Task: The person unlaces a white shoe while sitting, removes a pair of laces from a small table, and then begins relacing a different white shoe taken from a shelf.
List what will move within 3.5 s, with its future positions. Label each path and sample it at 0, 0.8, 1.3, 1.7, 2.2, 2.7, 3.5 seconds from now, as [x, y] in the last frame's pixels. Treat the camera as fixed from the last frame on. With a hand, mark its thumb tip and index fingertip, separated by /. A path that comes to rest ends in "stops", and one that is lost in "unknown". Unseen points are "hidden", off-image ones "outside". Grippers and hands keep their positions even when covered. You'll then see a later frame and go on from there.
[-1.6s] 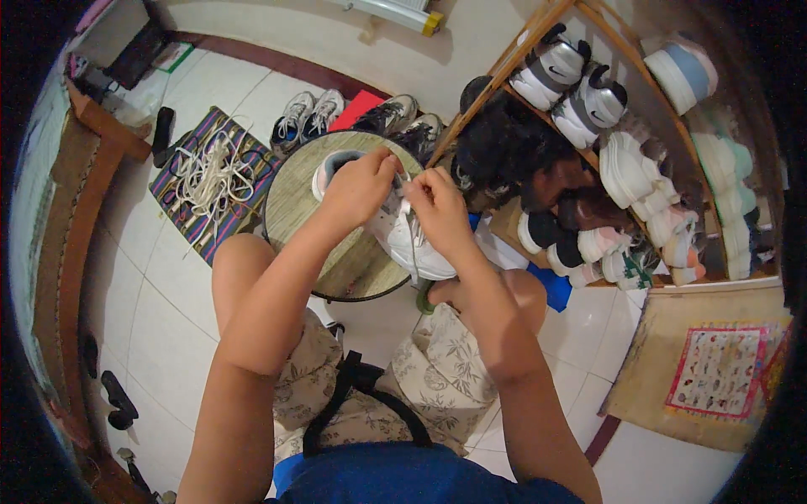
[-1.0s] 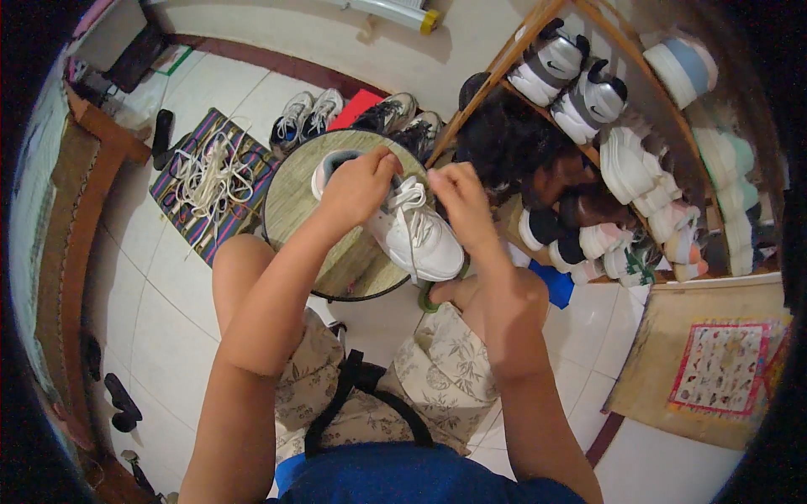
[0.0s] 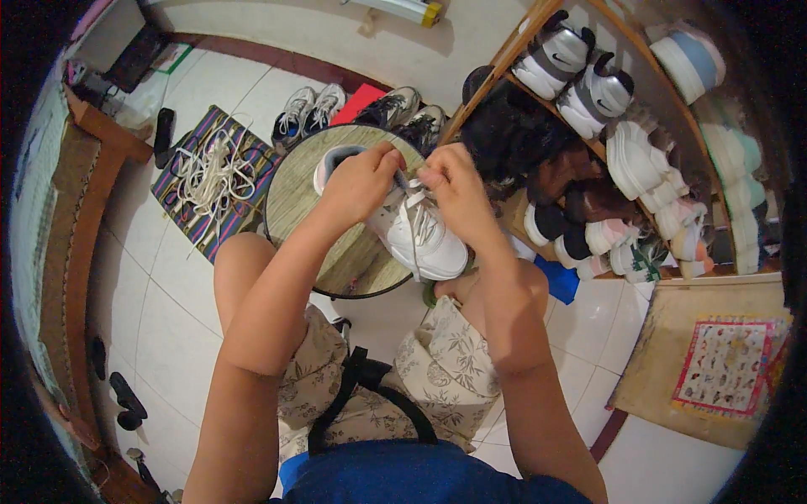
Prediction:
white sneaker with blue lining: [395, 215] [386, 202] [384, 192] [393, 199] [385, 189] stops
white shoelace: [417, 208] [412, 203] [410, 199] [444, 159] [411, 177] [414, 172] [418, 179]
left hand: [392, 154]/[395, 167] [381, 146]/[387, 156] [378, 180]/[393, 148] [406, 191]/[400, 161] [394, 153]/[394, 149] [396, 150]/[398, 144] [397, 147]/[400, 145]
right hand: [418, 177]/[431, 172] [426, 183]/[443, 183] [409, 203]/[423, 198] [554, 132]/[541, 111] [412, 188]/[416, 187] [402, 188]/[406, 194] [434, 173]/[449, 186]

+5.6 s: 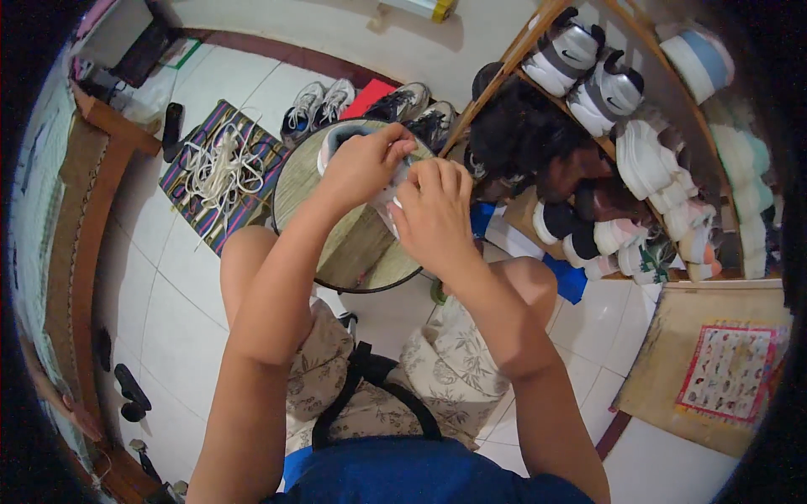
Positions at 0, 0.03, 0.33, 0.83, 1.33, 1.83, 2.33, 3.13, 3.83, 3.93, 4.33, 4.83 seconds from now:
white shoelace: hidden hidden [441, 188] [418, 170] [426, 212] [409, 222] [410, 219] [411, 215] [409, 213] [401, 218] [413, 206] [424, 187]
left hand: [409, 144]/[403, 143] [409, 144]/[403, 143] [411, 142]/[405, 141] [414, 143]/[406, 143] [409, 146]/[403, 146] [417, 168]/[405, 154] [397, 171]/[403, 155] [405, 154]/[403, 157] [397, 151]/[394, 149] stops
right hand: [392, 213]/[408, 204] [393, 211]/[406, 205] [503, 174]/[494, 186] [387, 206]/[410, 203] [435, 174]/[434, 162] [415, 272]/[404, 267] [430, 176]/[434, 174] [430, 168]/[433, 176] [429, 158]/[432, 169] [411, 165]/[425, 171] [454, 141]/[444, 158] [477, 137]/[467, 154]

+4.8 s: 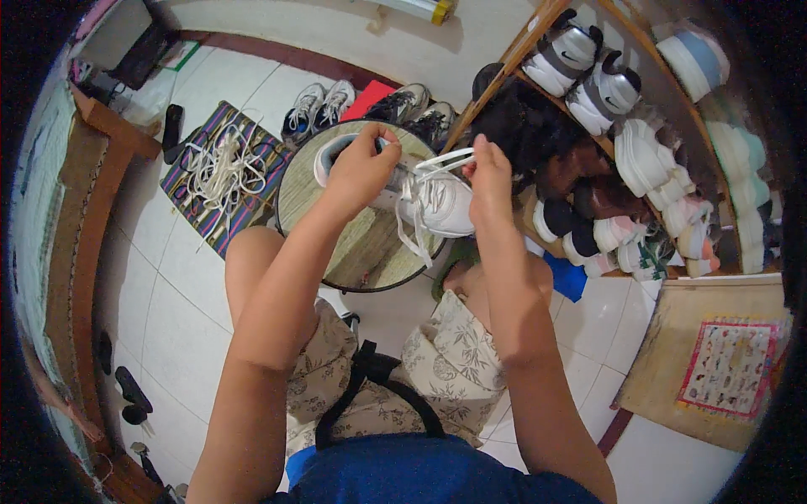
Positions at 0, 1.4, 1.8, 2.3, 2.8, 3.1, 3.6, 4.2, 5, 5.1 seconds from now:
white sneaker with blue lining: [397, 185] [398, 185] [396, 188] [393, 188] [397, 192] [395, 190] [394, 167] [386, 155] stops
white shoelace: [422, 186] [422, 189] [432, 172] [416, 196] [426, 184] [416, 190] [405, 173] [400, 166] [409, 165] [407, 160]
left hand: [394, 147]/[388, 146] [390, 144]/[384, 144] [388, 146]/[382, 145] [394, 144]/[386, 146] [400, 159]/[392, 152] [403, 170]/[399, 148] [389, 140]/[382, 122] [379, 131]/[366, 105] [378, 130]/[371, 110] [376, 135]/[368, 112]
right hand: [473, 137]/[464, 153] [490, 141]/[484, 146] [505, 126]/[503, 130] [417, 166]/[419, 160] [484, 131]/[475, 133] [436, 168]/[439, 165] [416, 185]/[411, 180] [395, 197]/[399, 217] [435, 171]/[442, 159] [405, 183]/[419, 175]

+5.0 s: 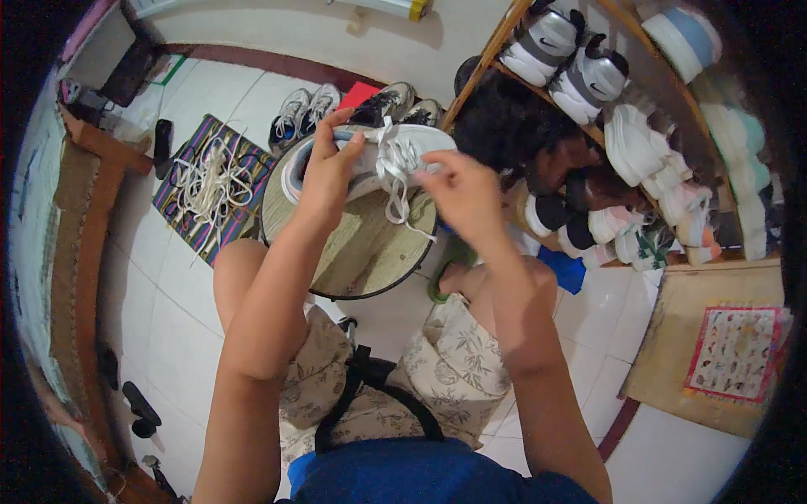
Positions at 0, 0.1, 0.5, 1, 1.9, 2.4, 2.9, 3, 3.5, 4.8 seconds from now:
white sneaker with blue lining: [372, 160] [372, 161] [373, 163] [379, 166] [381, 198] [380, 197] [389, 208] [388, 208] [386, 201] [382, 201]
white shoelace: [397, 168] [395, 163] [387, 195] [399, 183] [400, 216] [397, 209] [431, 190] [437, 191] [412, 202] [399, 234]
left hand: [364, 134]/[355, 113] [361, 138]/[352, 115] [361, 130]/[359, 113] [367, 131]/[369, 115] [391, 149]/[385, 134] [388, 143]/[383, 134] [399, 157]/[396, 152] [399, 159]/[394, 153] [387, 150]/[387, 148] [406, 175]/[388, 151]
right hand: [424, 173]/[431, 159] [394, 186]/[409, 177] [380, 319]/[393, 307] [370, 357]/[379, 347] [410, 192]/[405, 183] [412, 170]/[417, 164] [545, 142]/[551, 139] [568, 148]/[568, 146] [462, 168]/[469, 150] [394, 220]/[405, 208]

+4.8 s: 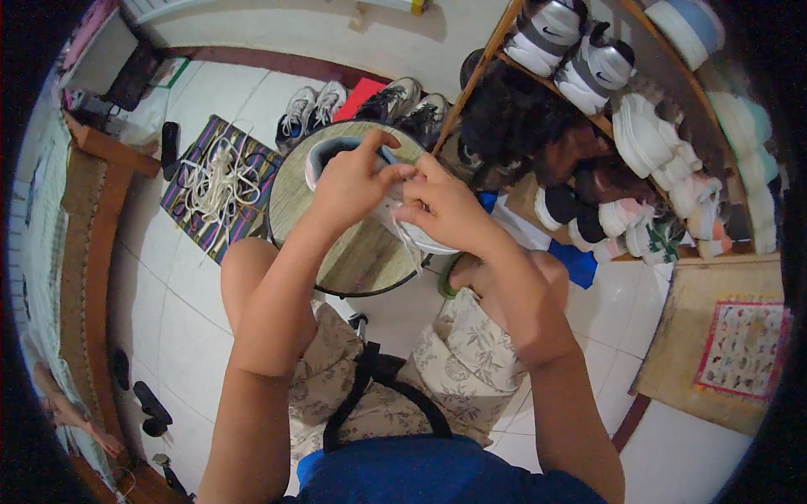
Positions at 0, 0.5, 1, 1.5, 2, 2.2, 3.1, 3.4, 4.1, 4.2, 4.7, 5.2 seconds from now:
white shoelace: [403, 229] [402, 223] [453, 154] [411, 180] [405, 191] [407, 201] [406, 184] [398, 181] [405, 180] [412, 179] [408, 174] [418, 170]
left hand: [409, 170]/[390, 147] [410, 164]/[389, 146] [406, 189]/[398, 151] [403, 178]/[395, 148] [367, 223]/[389, 161] [372, 217]/[386, 181] [376, 214]/[374, 185] [380, 217]/[376, 189] [384, 212]/[379, 183] [384, 211]/[377, 181] stops
right hand: [398, 216]/[409, 203] [406, 223]/[402, 207] [497, 134]/[495, 132] [405, 212]/[409, 190] [403, 217]/[408, 196] [404, 215]/[411, 201] [410, 208]/[423, 198] [393, 224]/[407, 215] [394, 209]/[406, 195] [441, 181]/[450, 178] [411, 197]/[417, 175] [440, 167]/[455, 151]

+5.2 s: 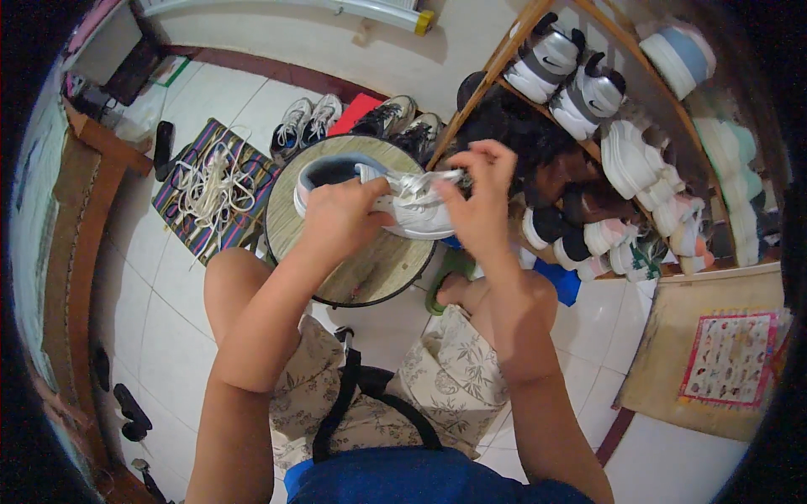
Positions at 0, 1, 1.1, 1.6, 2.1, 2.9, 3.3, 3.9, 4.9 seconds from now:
white shoelace: [419, 186] [414, 189] [460, 182] [414, 193] [409, 194] [401, 232] [403, 218] [397, 228] [404, 209]
left hand: [388, 222]/[383, 194] [388, 221]/[384, 194] [388, 220]/[385, 194] [386, 226]/[386, 200] [386, 186]/[371, 162] [387, 178]/[378, 178] [385, 176]/[377, 174] stops
right hand: [440, 185]/[456, 170] [428, 205]/[435, 193] [514, 171]/[514, 168] [427, 185]/[421, 169] [416, 217]/[422, 214] [410, 191]/[422, 185] [428, 184]/[429, 195] [411, 176]/[424, 180] [420, 175]/[433, 169]

